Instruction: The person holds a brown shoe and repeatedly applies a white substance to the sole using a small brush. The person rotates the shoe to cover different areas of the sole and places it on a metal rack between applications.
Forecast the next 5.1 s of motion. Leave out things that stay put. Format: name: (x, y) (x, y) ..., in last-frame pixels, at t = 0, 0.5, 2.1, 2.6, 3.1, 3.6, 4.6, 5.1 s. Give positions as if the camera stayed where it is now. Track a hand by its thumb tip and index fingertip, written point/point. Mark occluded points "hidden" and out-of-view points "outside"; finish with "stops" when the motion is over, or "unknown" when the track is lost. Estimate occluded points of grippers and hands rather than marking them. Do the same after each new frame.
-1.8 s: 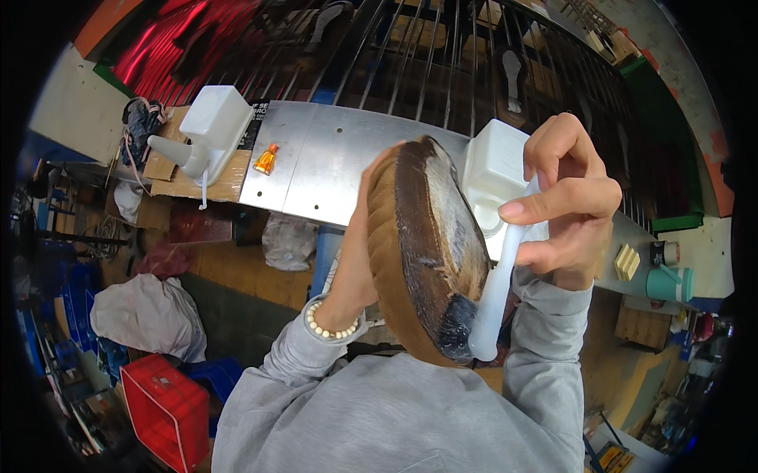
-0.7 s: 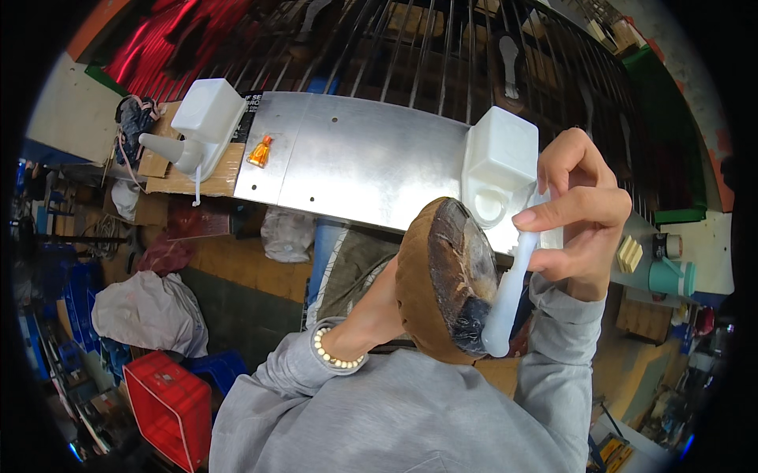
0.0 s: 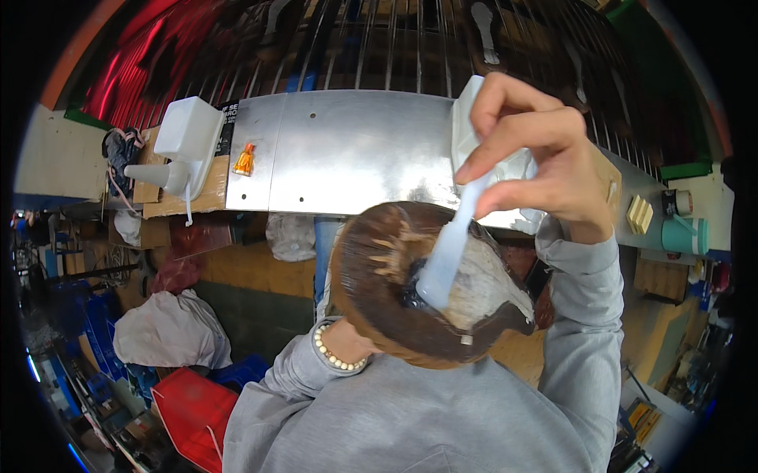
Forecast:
small white glue brush: (452, 242) (625, 132) (626, 274) (432, 271) outside (600, 13) (505, 189) (529, 181)
brown suede shoe: (420, 281) (400, 262) (261, 199) (342, 106) (434, 132) (445, 172) (323, 194) (369, 179)
white sole filler piece: hidden (551, 174) (559, 234) (553, 224) (520, 177) (442, 160) (303, 162) (369, 164)
left hand: (421, 319)/(432, 222) (280, 273)/(313, 145) (195, 180)/(263, 110) (228, 91)/(296, 47) (275, 107)/(389, 58) (331, 113)/(399, 96) (258, 159)/(333, 136) (265, 172)/(295, 137)
right hand: (481, 247)/(471, 184) (581, 149)/(576, 142) (574, 270)/(576, 258) (456, 269)/(446, 247) (493, 70)/(503, 41) (479, 78)/(557, 15) (520, 203)/(522, 190) (544, 194)/(549, 174)

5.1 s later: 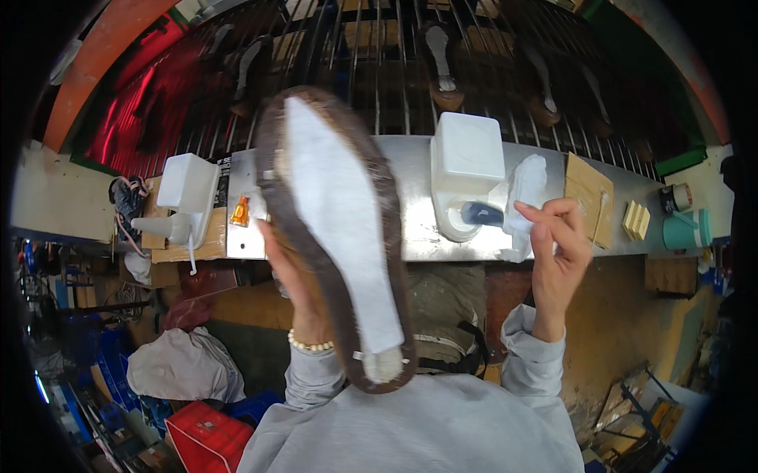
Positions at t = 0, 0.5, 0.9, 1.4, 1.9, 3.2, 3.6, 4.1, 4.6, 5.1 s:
small white glue brush: (497, 218) (439, 198) (461, 186) (476, 273) (567, 208) (550, 207) (546, 203) (535, 198) (486, 223) (493, 221)
brown suede shoe: (338, 236) (385, 233) (377, 228) (354, 241) (311, 150) (331, 6) stops
brown suede shoe: (442, 64) (442, 64) (442, 64) (442, 64) (442, 64) (431, 55) (421, 49) (363, 163) (284, 258) (298, 245)
white sole filler piece: (341, 219) (404, 236) (384, 220) (344, 198) (310, 104) outside outside outside hidden hidden
left hand: (251, 232)/(278, 194) (272, 238)/(333, 204) (267, 223)/(325, 202) (285, 200)/(340, 180) (313, 115)/(338, 111) (444, 91)/(417, 47) (351, 65)/(372, 58) (266, 166)/(368, 138) (197, 287)/(260, 168) (211, 252)/(279, 174)
right hand: (514, 228)/(518, 207) (471, 208)/(482, 163) (493, 203)/(505, 162) (488, 268)/(491, 244) (566, 226)/(558, 230) (554, 224)/(553, 227) (549, 219)/(549, 220) (545, 220)/(541, 214) (499, 233)/(505, 222) (513, 229)/(516, 228)

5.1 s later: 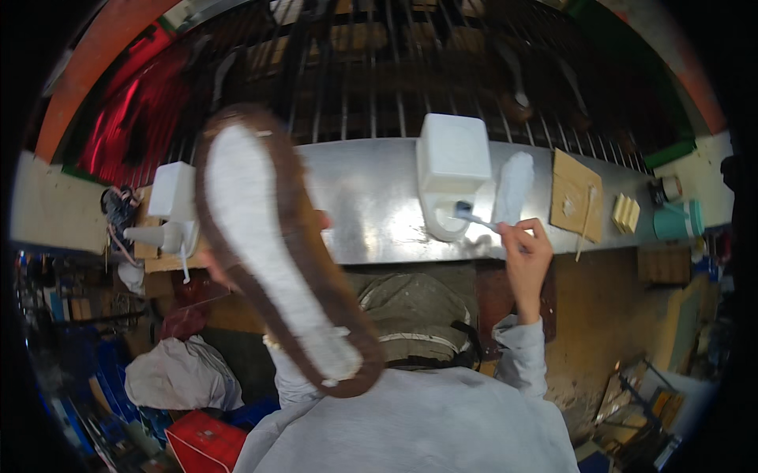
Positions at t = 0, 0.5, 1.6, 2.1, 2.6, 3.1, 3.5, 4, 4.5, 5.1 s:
small white glue brush: (480, 220) (409, 264) (471, 219) (489, 214) (424, 262) (436, 184) (456, 101) (491, 272) (481, 302) (483, 332)
brown suede shoe: (284, 251) (331, 244) (234, 292) (295, 241) (324, 223) (362, 222) (387, 238) (380, 232) (356, 258) (331, 263)
left hand: (201, 260)/(266, 181) (246, 273)/(302, 205) (224, 237)/(251, 236) (260, 282)/(288, 209) (363, 332)/(345, 208) (395, 370)/(366, 225) (400, 387)/(392, 253) (396, 395)/(371, 205) (384, 386)/(363, 196) (282, 315)/(303, 206)
right hand: (500, 227)/(504, 225) (453, 217)/(456, 182) (486, 229)/(492, 218) (502, 224)/(503, 217) (432, 274)/(461, 218) (450, 214)/(484, 159) (492, 153)/(514, 120) (474, 265)/(498, 196) (481, 306)/(496, 236) (481, 331)/(481, 273)

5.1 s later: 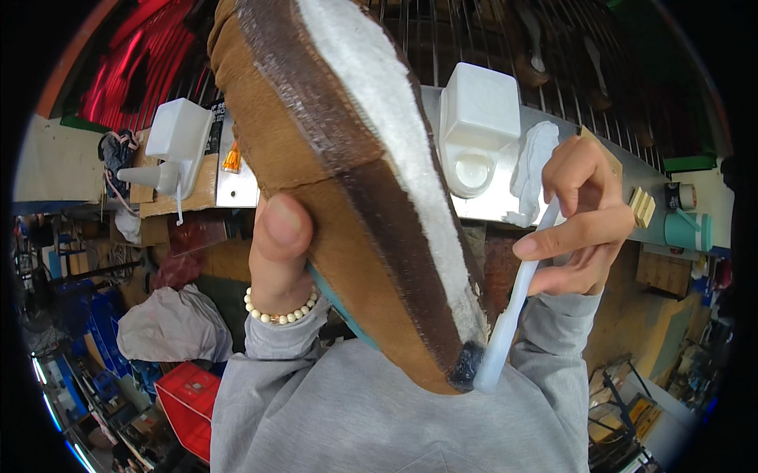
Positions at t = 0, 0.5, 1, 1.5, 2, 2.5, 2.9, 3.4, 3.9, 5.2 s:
small white glue brush: (516, 296) (515, 258) (483, 149) (516, 276) (471, 254) (446, 242) (435, 258) (455, 238) (492, 179) (545, 44)
brown suede shoe: (355, 189) (318, 169) (357, 182) (346, 203) (375, 254) (371, 288) (392, 295) (391, 284) (167, 101) (393, 138)
left hand: (284, 255)/(319, 135) (188, 178)/(268, 104) (271, 235)/(298, 126) (213, 158)/(309, 112) (340, 150)/(425, 165) (397, 198)/(496, 273) (360, 210)/(472, 241) (271, 239)/(369, 158) (104, 310)/(92, 143) (388, 272)/(314, 126)
right hand: (512, 295)/(524, 227) (520, 265)/(531, 212) (499, 175)/(519, 121) (502, 275)/(517, 213) (481, 272)/(467, 192) (443, 233)/(434, 190) (450, 251)/(434, 195) (476, 216)/(472, 183) (508, 186)/(519, 180) (567, 79)/(607, 44)

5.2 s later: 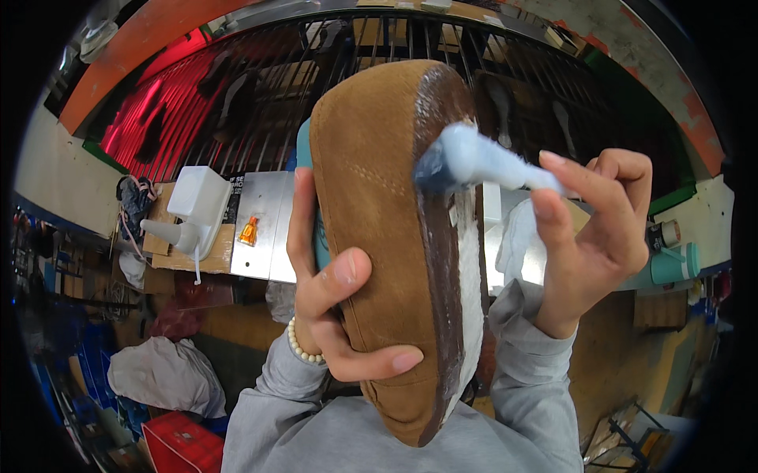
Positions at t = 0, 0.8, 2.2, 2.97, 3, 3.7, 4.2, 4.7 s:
small white glue brush: (503, 169) (509, 308) (501, 337) (504, 335) (505, 335) (503, 329) (495, 323) (448, 311)
brown suede shoe: (397, 242) (406, 269) (410, 282) (402, 306) (403, 304) (397, 286) (399, 298) (385, 313)
left hand: (391, 338)/(344, 235) (397, 321)/(352, 242) (377, 235)/(316, 203) (383, 232)/(337, 203) (381, 229)/(332, 195) (379, 225)/(336, 172) (403, 273)/(376, 205) (401, 321)/(428, 280)
right hand: (517, 195)/(551, 156) (513, 311)/(530, 243) (484, 335)/(502, 287) (492, 335)/(514, 278) (492, 336)/(513, 280) (492, 328)/(509, 274) (481, 322)/(494, 263) (449, 309)/(446, 255)

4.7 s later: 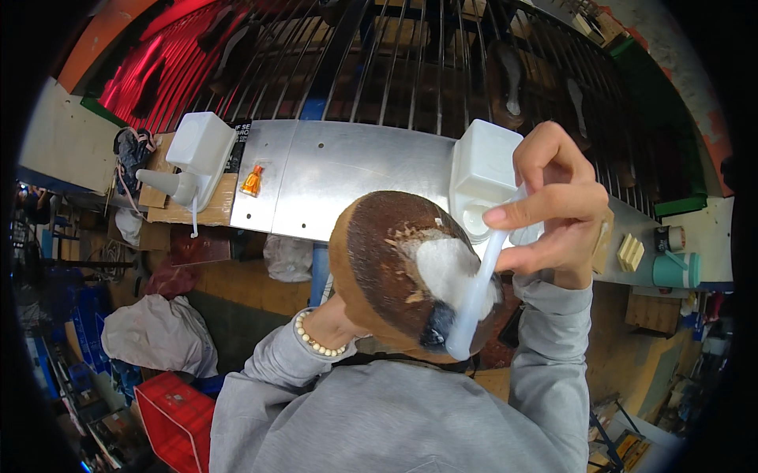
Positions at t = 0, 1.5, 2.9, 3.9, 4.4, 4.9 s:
small white glue brush: (483, 278) (560, 224) (556, 220) (497, 233) (481, 202) (507, 132)
brown suede shoe: (409, 274) (389, 47) (397, 32) stops
brown suede shoe: (508, 83) (508, 83) (364, 117) (223, 240) (386, 218) (401, 228)
left hand: (422, 285)/(450, 242) (376, 54)/(389, 54) (352, 98)/(421, 89) (129, 256)/(225, 132) (284, 252)/(348, 198) (257, 263)/(326, 202)
right hand: (482, 276)/(489, 213) (563, 240)/(559, 246) (558, 234)/(554, 237) (509, 242)/(518, 238) (518, 215)/(538, 184) (519, 184)/(547, 144)

